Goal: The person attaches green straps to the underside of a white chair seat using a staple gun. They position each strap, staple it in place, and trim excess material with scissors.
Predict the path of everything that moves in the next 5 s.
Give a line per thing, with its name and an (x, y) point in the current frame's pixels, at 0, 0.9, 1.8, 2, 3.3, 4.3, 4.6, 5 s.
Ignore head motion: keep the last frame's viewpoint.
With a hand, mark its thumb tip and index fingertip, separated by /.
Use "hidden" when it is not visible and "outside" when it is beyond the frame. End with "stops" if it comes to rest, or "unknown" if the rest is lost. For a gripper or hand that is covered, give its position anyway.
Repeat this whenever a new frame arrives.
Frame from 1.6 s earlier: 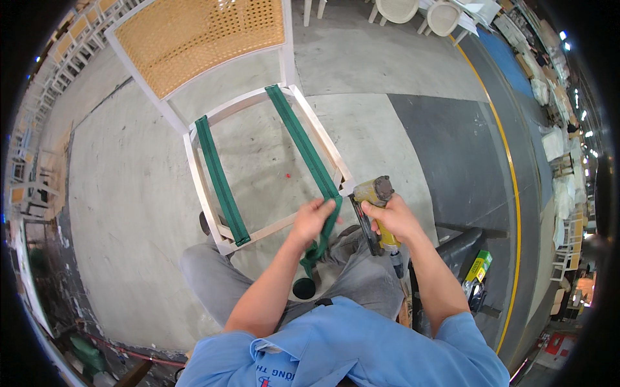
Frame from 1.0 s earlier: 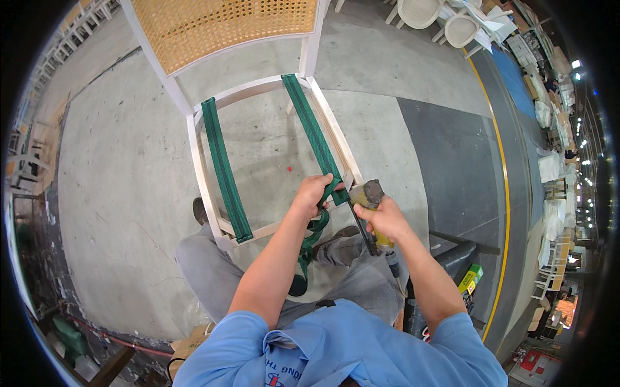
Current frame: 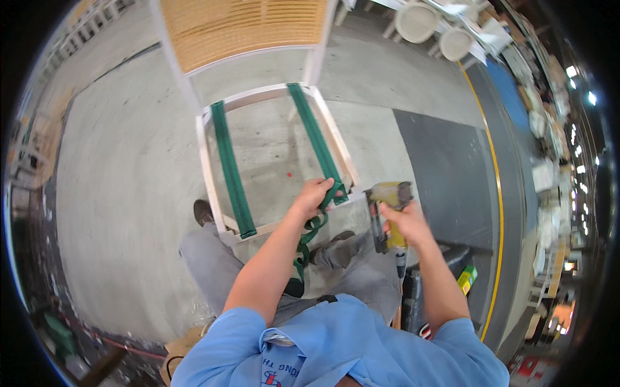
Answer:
white chair with cane back: (257, 111) (257, 111) (257, 111) (257, 111) (267, 102) (255, 137) stops
yellow pneumatic staple gun: (391, 211) (432, 292) (448, 298) stops
red-and-white-handled scissors: hidden (431, 324) (458, 273) (400, 222) (462, 318) (458, 330) (458, 330) hidden
long green webbing strap: (318, 215) (306, 213) (315, 235) (315, 231) (300, 235) (310, 230) (283, 247) (300, 259)
left hand: (334, 179)/(338, 186) (330, 189)/(319, 185) (329, 192)/(327, 202) (328, 191)/(326, 203) (285, 232)/(281, 228) (306, 213)/(313, 220) (265, 220)/(284, 222) (284, 296)/(284, 268)
right hand: (378, 205)/(379, 203) (435, 288)/(436, 291) (445, 272)/(458, 255) (387, 231)/(388, 210) (449, 302)/(454, 306) (331, 254)/(327, 226) (291, 263)/(290, 233) (316, 250)/(313, 249)

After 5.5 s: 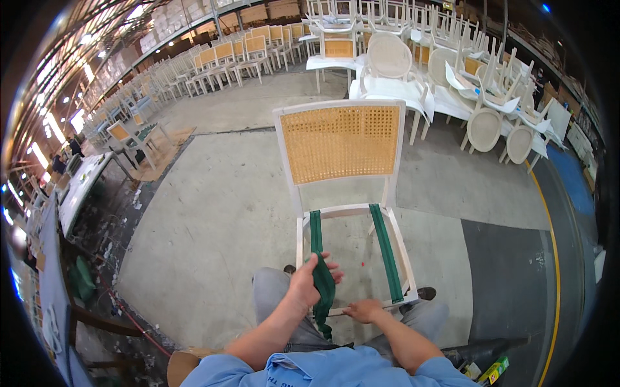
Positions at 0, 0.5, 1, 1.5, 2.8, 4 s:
long green webbing strap: (324, 285) (347, 289) (356, 297) (351, 299) (352, 270) (348, 273)
left hand: (313, 255)/(327, 256) (352, 287)/(364, 293) (343, 287)/(346, 278) (344, 281)/(346, 283) (345, 237)/(344, 232) (347, 240)/(345, 222)
right hand: (342, 311)/(351, 309) (370, 277)/(356, 294) (355, 285)/(352, 285) (360, 283)/(361, 275) (354, 230)/(355, 230) (458, 281)/(460, 279)

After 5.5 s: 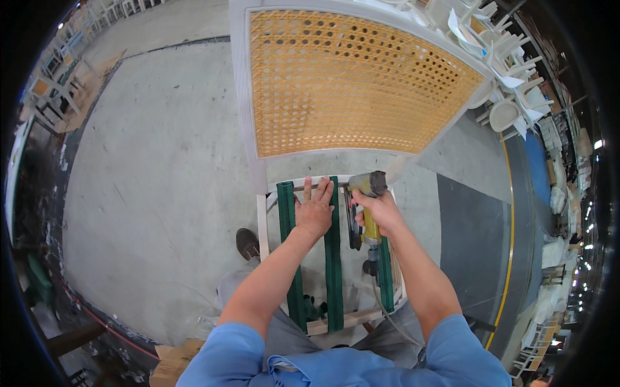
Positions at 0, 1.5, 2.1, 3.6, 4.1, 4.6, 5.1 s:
yellow pneumatic staple gun: (368, 203) (346, 193) (348, 193) (453, 356) (456, 382) (437, 362) (444, 358)
long green webbing strap: (333, 253) (335, 253) (336, 252) (322, 267) (323, 244) (330, 244) (345, 245)
left hand: (332, 208)/(331, 182) (334, 211)/(329, 213) (334, 211)/(329, 214) (328, 315)/(337, 316) (321, 278)/(324, 274) (329, 279)/(336, 282) (349, 305)/(352, 307)
right hand: (355, 192)/(356, 195) (330, 182)/(334, 189) (333, 183)/(338, 190) (465, 346)/(455, 344) (467, 371)/(460, 368) (444, 353)/(437, 356) (362, 296)/(359, 297)

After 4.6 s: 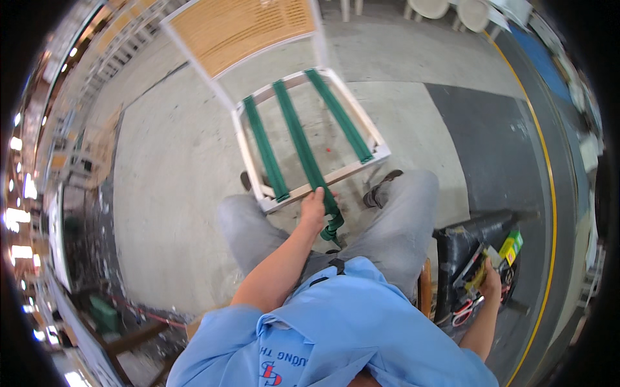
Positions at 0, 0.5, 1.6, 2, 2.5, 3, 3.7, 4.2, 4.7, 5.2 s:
white chair with cane back: (283, 97) (283, 97) (276, 89) (272, 88) (275, 90) (280, 96) (284, 102) (280, 98) stops
long green webbing strap: (306, 155) (321, 152) (307, 144) (302, 137) (303, 140) (304, 149) (302, 164) (301, 173) (299, 152) (302, 153)
left hand: (318, 188)/(328, 191) (347, 210)/(354, 214) (337, 194)/(318, 195) (334, 193)/(315, 196) (334, 193)/(315, 195) (335, 196)/(319, 192) (331, 205)/(317, 201) (319, 192)/(322, 189) (330, 203)/(332, 203) (327, 198)/(328, 201)
right hand: (485, 257)/(479, 262) (349, 191)/(352, 196) (337, 200)/(336, 193) (343, 192)/(343, 204) (335, 180)/(324, 184) (334, 189)/(327, 191) (334, 202)/(332, 201) (328, 190)/(324, 192) (303, 159)/(298, 163) (310, 186)/(307, 191)

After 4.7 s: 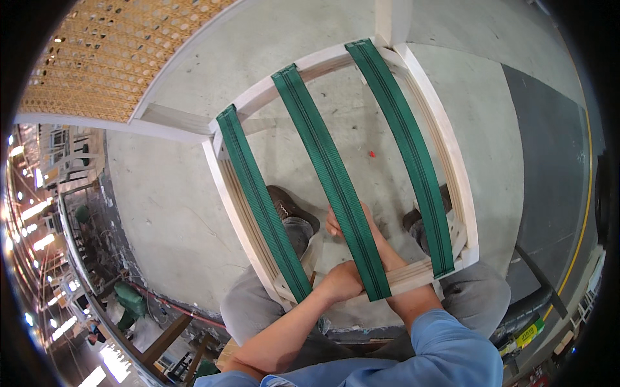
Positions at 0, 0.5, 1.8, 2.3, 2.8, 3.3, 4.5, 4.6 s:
yellow pneumatic staple gun: (506, 348) (506, 348) (509, 372) (414, 334) (413, 325) (402, 326) (444, 350) (434, 343)
long green webbing strap: (335, 182) (340, 181) (348, 186) (360, 183) (362, 182) (362, 179) (366, 214) (349, 214)
left hand: (374, 282)/(377, 270) (371, 267)/(372, 262) (381, 258)/(381, 259) (382, 263)/(385, 264) (377, 263)/(385, 264) (379, 264)/(385, 263) (396, 302)/(396, 296) (390, 298)/(390, 291)
right hand: (342, 196)/(332, 206) (349, 234)/(343, 237) (510, 366)/(520, 356) (390, 324)/(404, 317) (390, 313)/(403, 313) (380, 315)/(392, 312) (428, 342)/(431, 330) (421, 338)/(426, 327)

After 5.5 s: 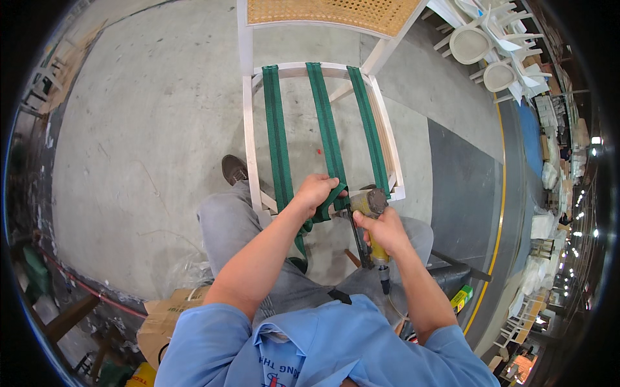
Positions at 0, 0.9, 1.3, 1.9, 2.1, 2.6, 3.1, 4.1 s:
yellow pneumatic staple gun: (371, 223) (445, 250) (456, 309) (444, 310) stops
red-and-white-handled scissors: (415, 337) (415, 337) (415, 337) (415, 337) (409, 327) (451, 336) (395, 227) (454, 248)
long green webbing strap: (329, 140) (327, 142) (328, 148) (326, 154) (316, 134) (323, 158) (333, 160) (362, 229)
left hand: (338, 177)/(342, 183) (340, 189)/(339, 190) (328, 196)/(315, 177) (328, 195)/(319, 190) (331, 195)/(317, 190) (325, 218)/(315, 211) (334, 197)/(335, 201) (360, 222)/(364, 218)
right hand: (354, 213)/(360, 217) (438, 239)/(434, 238) (460, 295)/(453, 295) (419, 331)/(421, 336) (405, 334)/(423, 334) (449, 335)/(448, 329) (393, 240)/(395, 219) (436, 250)/(449, 242)

